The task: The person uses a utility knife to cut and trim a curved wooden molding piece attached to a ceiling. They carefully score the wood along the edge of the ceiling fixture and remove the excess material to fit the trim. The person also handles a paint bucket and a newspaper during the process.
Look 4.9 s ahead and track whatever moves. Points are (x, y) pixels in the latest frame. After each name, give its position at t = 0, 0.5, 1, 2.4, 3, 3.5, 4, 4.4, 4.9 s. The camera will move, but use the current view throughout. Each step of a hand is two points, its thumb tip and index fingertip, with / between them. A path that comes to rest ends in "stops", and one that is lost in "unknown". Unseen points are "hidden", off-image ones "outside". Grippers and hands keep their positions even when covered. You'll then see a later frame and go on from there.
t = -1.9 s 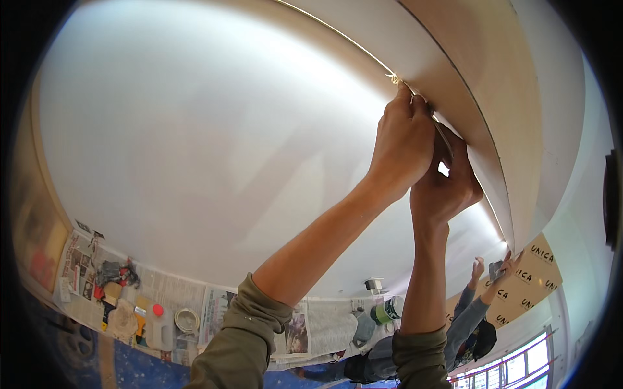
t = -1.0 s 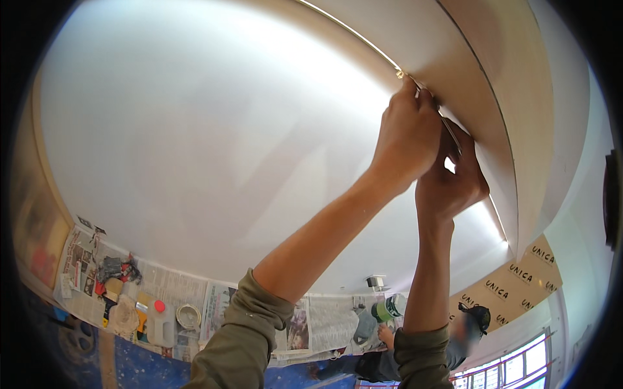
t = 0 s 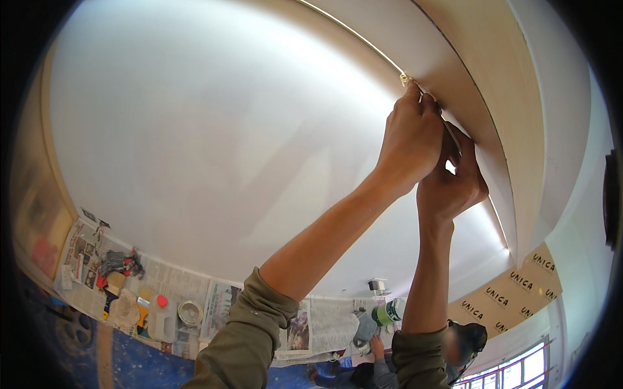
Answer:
utility knife: (452, 137) (454, 140) (450, 139) (444, 132) (450, 134) (442, 125) (446, 130) (437, 117) (443, 126)
left hand: (427, 101)/(435, 102) (428, 102)/(436, 103) (426, 102)/(432, 104) (418, 94)/(427, 98) (419, 87)/(429, 90) (414, 86)/(428, 93) (415, 84)/(427, 90) (409, 80)/(417, 83) (413, 81)/(418, 82)
right hand: (447, 142)/(452, 123) (445, 141)/(452, 124) (443, 141)/(451, 121) (436, 132)/(445, 114) (433, 130)/(446, 116) (434, 128)/(442, 109) (433, 126)/(444, 106) (425, 122)/(434, 101) (430, 123)/(440, 103)

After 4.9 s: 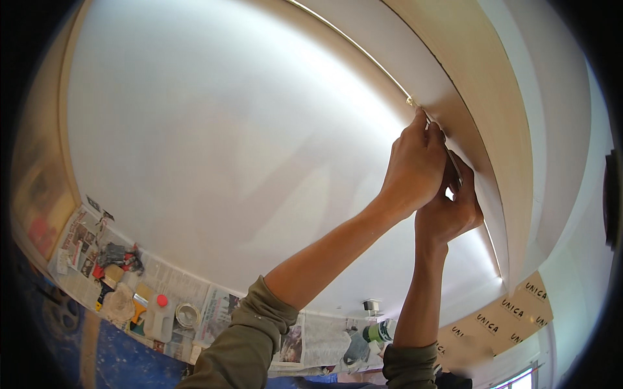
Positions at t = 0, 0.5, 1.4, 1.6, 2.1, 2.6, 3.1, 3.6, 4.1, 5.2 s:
utility knife: (453, 164) (447, 155) (445, 158) (442, 152) (447, 154) (438, 141) (445, 150) (435, 137) (442, 144) (424, 125)
left hand: (432, 124)/(435, 123) (426, 119)/(431, 114) (422, 118)/(433, 118) (423, 117)/(432, 118) (423, 112)/(433, 114) (418, 105)/(428, 109) (420, 109)/(427, 105) (415, 98)/(425, 97) (413, 99)/(422, 103) (398, 88)/(414, 94)
right hand: (442, 161)/(452, 145) (437, 156)/(449, 142) (436, 157)/(445, 142) (436, 157)/(445, 139) (438, 153)/(449, 132) (433, 147)/(439, 124) (435, 150)/(446, 126) (430, 138)/(437, 117) (428, 142)/(441, 119) (415, 131)/(425, 105)

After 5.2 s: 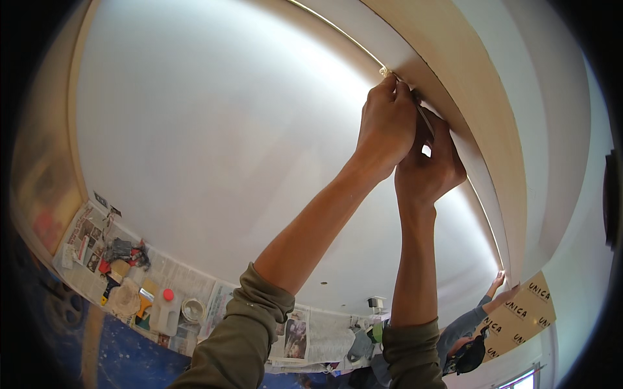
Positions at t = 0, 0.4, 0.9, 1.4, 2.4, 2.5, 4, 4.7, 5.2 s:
utility knife: (425, 122) (427, 126) (423, 122) (427, 126) (423, 116) (422, 115) (396, 88) (313, 268) (321, 339)
left hand: (401, 87)/(416, 93) (403, 88)/(420, 99) (398, 85)/(413, 95) (397, 80)/(411, 87) (387, 70)/(401, 80) (386, 69)/(399, 79) (367, 51)/(388, 59) (338, 60)/(334, 55) (343, 42)/(335, 35)
right hand: (417, 127)/(426, 104) (418, 129)/(428, 105) (415, 124)/(423, 103) (410, 117)/(423, 96) (404, 110)/(413, 86) (405, 110)/(414, 86) (388, 93)/(396, 66) (323, 277)/(322, 278) (328, 343)/(324, 346)

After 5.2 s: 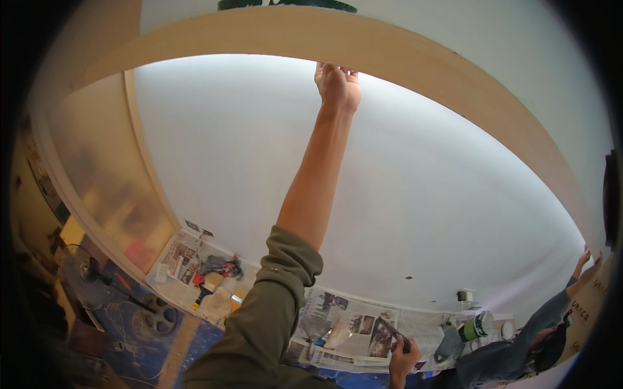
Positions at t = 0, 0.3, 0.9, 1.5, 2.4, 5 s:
utility knife: (395, 333) (393, 336) (368, 337) (380, 359) (384, 368) (378, 376)
left hand: (338, 48)/(333, 44) (332, 49)/(337, 48) (415, 124)/(409, 103) (485, 115)/(480, 102) (501, 163)/(502, 141) (548, 151)/(554, 120)
right hand: (401, 337)/(397, 341) (395, 339)/(391, 342) (371, 341)/(368, 342) (383, 363)/(380, 364) (387, 373)/(382, 374) (376, 378)/(375, 374)

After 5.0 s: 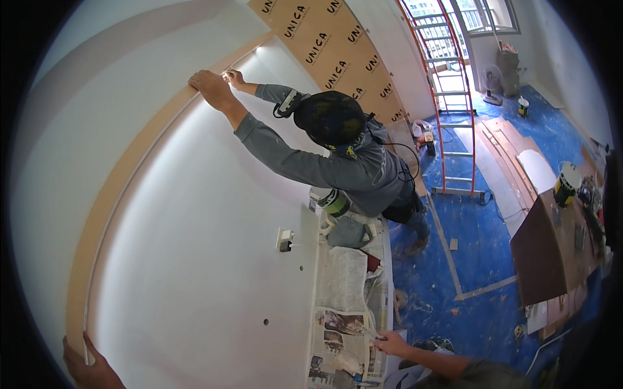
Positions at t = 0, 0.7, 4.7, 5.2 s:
utility knife: (374, 336) (376, 338) (378, 341) (391, 326)
right hand: (374, 342)/(374, 336) (378, 346)/(376, 342) (384, 348)/(385, 343) (394, 332)/(393, 325)

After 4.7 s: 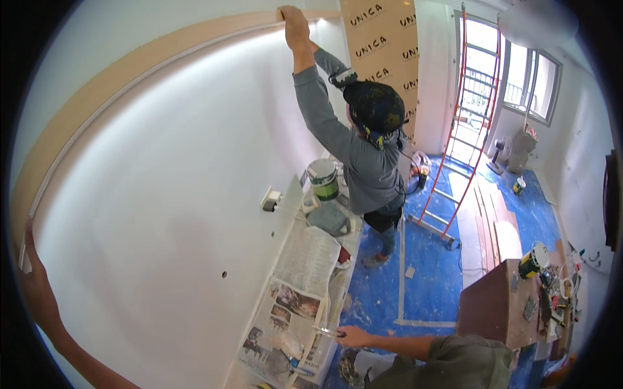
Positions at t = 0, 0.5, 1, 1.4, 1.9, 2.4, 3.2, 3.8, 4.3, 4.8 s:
utility knife: (331, 332) (343, 322) (416, 316) (416, 294) (405, 271) (413, 277) (486, 331) (475, 310) (456, 274) hidden
right hand: (336, 341)/(336, 336) (345, 329)/(345, 322) (418, 320)/(419, 319) (422, 298)/(422, 296) (411, 273)/(412, 272) (418, 280)/(421, 278) (485, 336)/(489, 332) (475, 314)/(476, 312) (459, 278)/(459, 278) (457, 248)/(453, 246)

